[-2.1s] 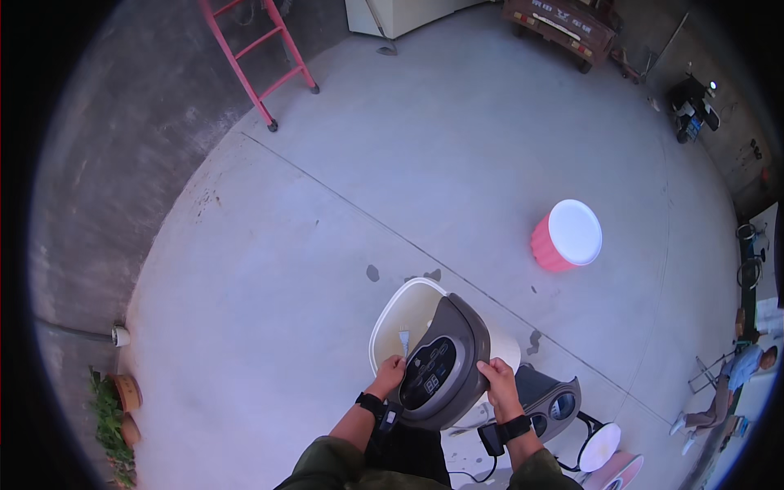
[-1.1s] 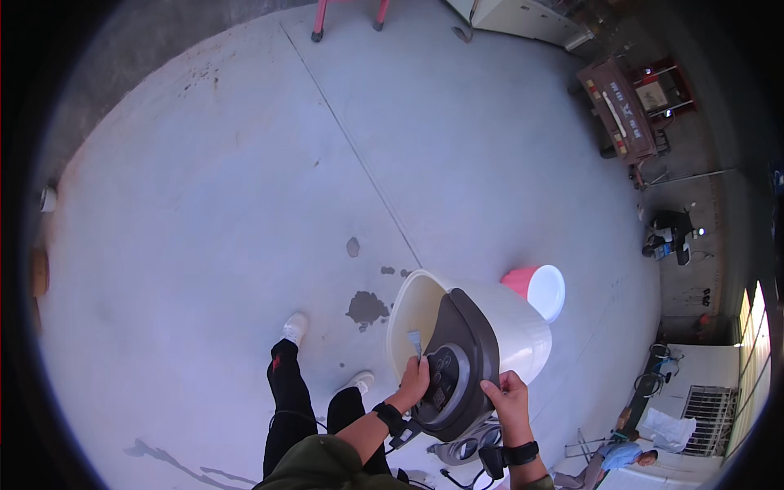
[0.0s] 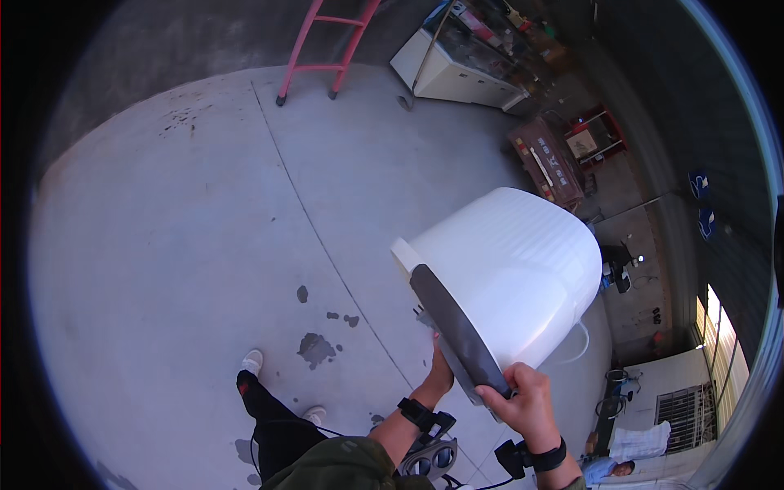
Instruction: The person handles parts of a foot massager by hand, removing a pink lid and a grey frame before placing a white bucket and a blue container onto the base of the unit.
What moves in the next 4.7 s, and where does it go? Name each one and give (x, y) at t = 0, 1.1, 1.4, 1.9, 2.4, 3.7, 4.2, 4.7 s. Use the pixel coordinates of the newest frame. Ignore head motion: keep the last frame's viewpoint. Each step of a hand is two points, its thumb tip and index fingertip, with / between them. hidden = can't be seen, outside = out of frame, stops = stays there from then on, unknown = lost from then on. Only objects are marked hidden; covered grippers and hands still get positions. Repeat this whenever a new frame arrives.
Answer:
white foot massager tub with grey control panel: (502, 284) (529, 298) (533, 293) (550, 290) (608, 306) (617, 301) (618, 313) (557, 341)
grey power cord with plug: (426, 320) (446, 315) (449, 311) hidden hidden hidden hidden (522, 378)
left hand: (443, 332)/(466, 326) (467, 331)/(483, 333) (470, 330)/(486, 333) unknown
right hand: (482, 388)/(511, 384) (483, 413)/(515, 409) (483, 416)/(516, 412) (482, 417)/(517, 414) (482, 414)/(512, 407) (464, 393)/(493, 379) (468, 386)/(493, 375) (480, 349)/(489, 349)

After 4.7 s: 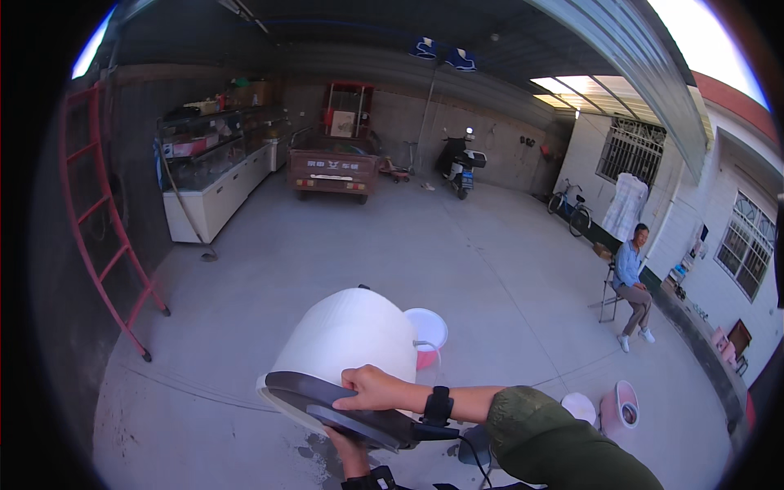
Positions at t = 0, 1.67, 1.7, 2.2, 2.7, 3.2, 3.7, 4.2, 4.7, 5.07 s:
white foot massager tub with grey control panel: (347, 361) (425, 405) (426, 405) (422, 414) stops
grey power cord with plug: (432, 352) (413, 407) (414, 407) (415, 417) (426, 424) (427, 438) (442, 425) (444, 435) (439, 444) (445, 441)
left hand: (323, 423)/(336, 407) (415, 410)/(409, 416) (416, 410)/(410, 416) (418, 421)/(410, 425) (423, 431)/(423, 430) (420, 432)/(423, 433) (440, 407)/(440, 409) (423, 455)/(417, 451) (409, 450)/(408, 447) (438, 451)/(437, 435)
right hand: (339, 404)/(353, 392) (467, 420)/(461, 428) (467, 421)/(461, 429) (460, 437)/(455, 443) (472, 465)/(475, 464) (415, 458)/(416, 452) (440, 437)/(438, 436) (457, 425)/(453, 428) (457, 431)/(452, 435) (459, 440)/(457, 441)

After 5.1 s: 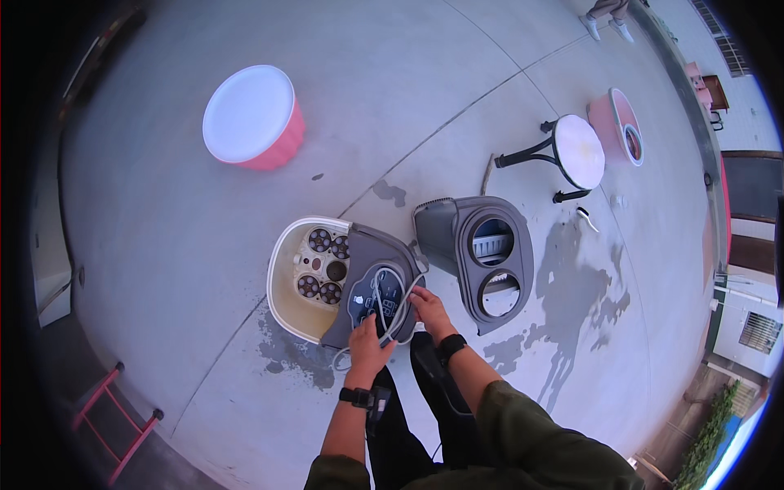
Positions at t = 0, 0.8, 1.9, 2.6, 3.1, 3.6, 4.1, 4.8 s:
grey lid with two round holes: (495, 263) (495, 263) (495, 263) (495, 263) (502, 264) (476, 268) (387, 307) (294, 286)
grey power cord with plug: (393, 310) (360, 329) (390, 304) (394, 309) (403, 306) (395, 308) (381, 329) (381, 329)
left hand: (391, 338)/(375, 312) (363, 362)/(362, 359) (386, 318)/(382, 290) (391, 341)/(380, 318) (415, 336)/(410, 322) (391, 318)/(381, 302) (338, 335)/(317, 312) (311, 339)/(310, 335)
right hand: (415, 293)/(411, 288) (407, 308)/(415, 304) (412, 314)/(422, 304) (466, 343)/(468, 342) (505, 305)/(504, 311) (512, 304)/(512, 307) (493, 299)/(505, 272) (311, 239)/(308, 212)

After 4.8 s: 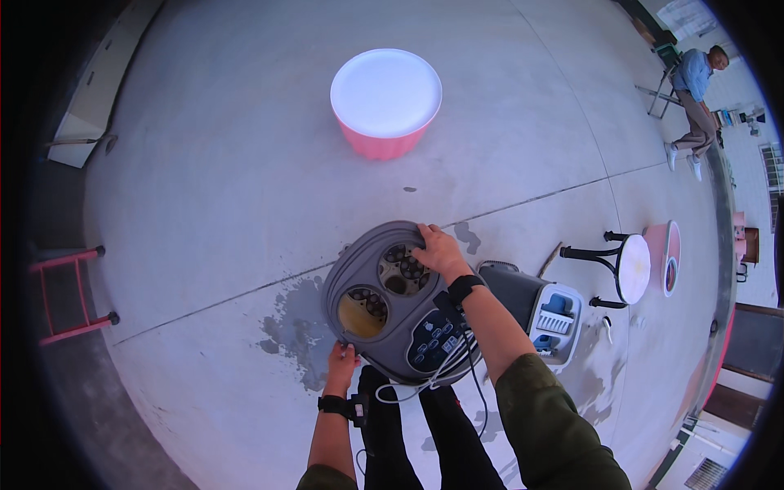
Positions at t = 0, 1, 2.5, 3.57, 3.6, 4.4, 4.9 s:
grey lid with two round holes: (381, 288) (380, 285) (381, 286) (372, 288) (383, 287) (387, 260) (387, 260)
grey power cord with plug: (435, 367) (435, 367) (435, 367) (435, 367) (435, 367) (461, 365) (490, 346)
left hand: (350, 344)/(346, 338) (357, 347)/(341, 329) (357, 349)/(336, 327) (355, 351)/(331, 335) (360, 353)/(338, 337) (441, 403)/(439, 386) (533, 377)/(525, 365)
right hand: (414, 250)/(420, 223) (432, 248)/(441, 239) (440, 244)/(441, 240) (463, 281)/(467, 274) (474, 294)/(477, 289) (518, 424)/(512, 420) (548, 358)/(548, 355)

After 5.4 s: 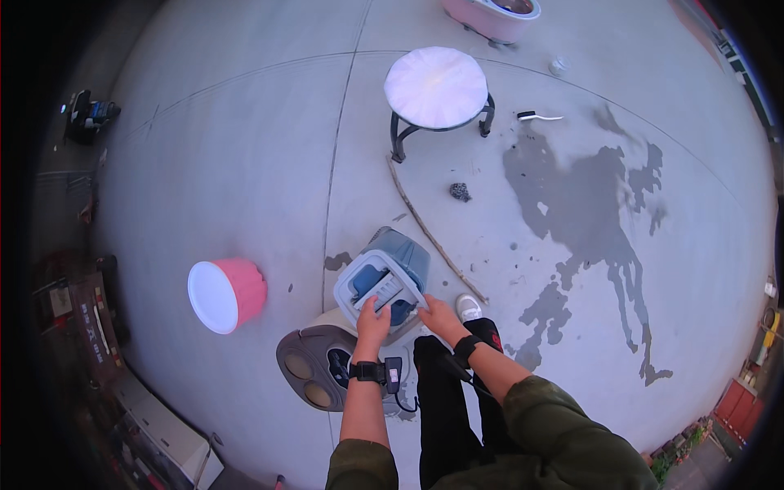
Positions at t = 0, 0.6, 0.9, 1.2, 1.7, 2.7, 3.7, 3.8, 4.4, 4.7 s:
light grey slotted bucket frame: (381, 290) (321, 376) (321, 379) (324, 376) (319, 365) (306, 369) stops
tall blue container: (397, 263) (397, 263) (397, 263) (397, 263) (397, 263) (388, 277) (354, 284) (339, 293) (260, 353) (230, 366)
left hand: (386, 306)/(375, 299) (351, 373)/(334, 367) (352, 379)/(337, 370) (357, 381)/(341, 370) (343, 391)/(335, 377) (416, 284)/(396, 274) (326, 340)/(328, 329) (305, 376)/(306, 359) outside outside
right hand: (418, 308)/(420, 297) (349, 375)/(352, 369) (354, 384)/(357, 378) (364, 377)/(366, 367) (353, 383)/(346, 366) (407, 297)/(416, 296) (386, 348)/(395, 316) (385, 349)/(391, 319) (399, 249)/(385, 247) (334, 188)/(329, 175)

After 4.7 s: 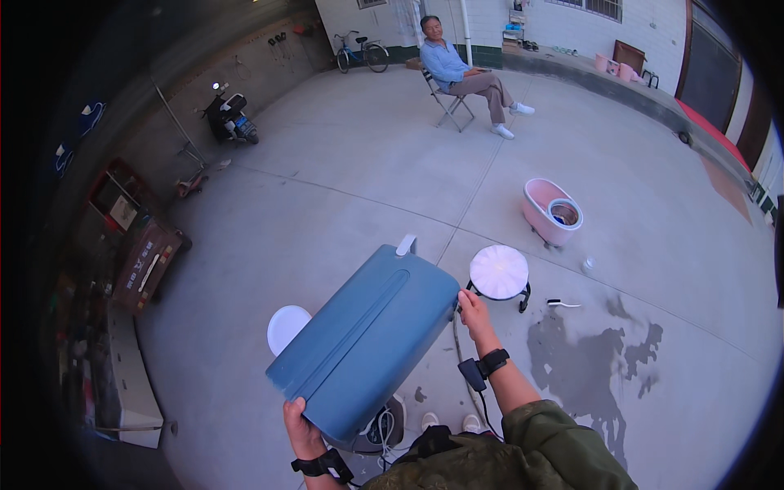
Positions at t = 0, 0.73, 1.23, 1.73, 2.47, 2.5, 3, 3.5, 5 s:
tall blue container: (365, 343) (397, 348) (410, 344) (399, 347) (403, 345) (401, 346) (386, 351) (384, 352) (386, 362)
small grey drain plug: hidden hidden hidden hidden (449, 353) (448, 352) (426, 374) (395, 396) (401, 398)
left hand: (300, 399)/(306, 379) (309, 382)/(328, 372) (337, 387)/(354, 380) (321, 391)/(343, 369) (333, 359)/(350, 349) (331, 359)/(348, 349) (326, 361)/(341, 352) (329, 359)/(342, 353) (349, 350)/(358, 355)
right hand: (462, 292)/(457, 290) (467, 286)/(468, 291) (448, 263)/(453, 267) (468, 243)/(469, 251) (461, 330)/(453, 333) (456, 336)/(449, 337) (425, 378)/(421, 365) (399, 400)/(394, 384) (404, 398)/(410, 398)

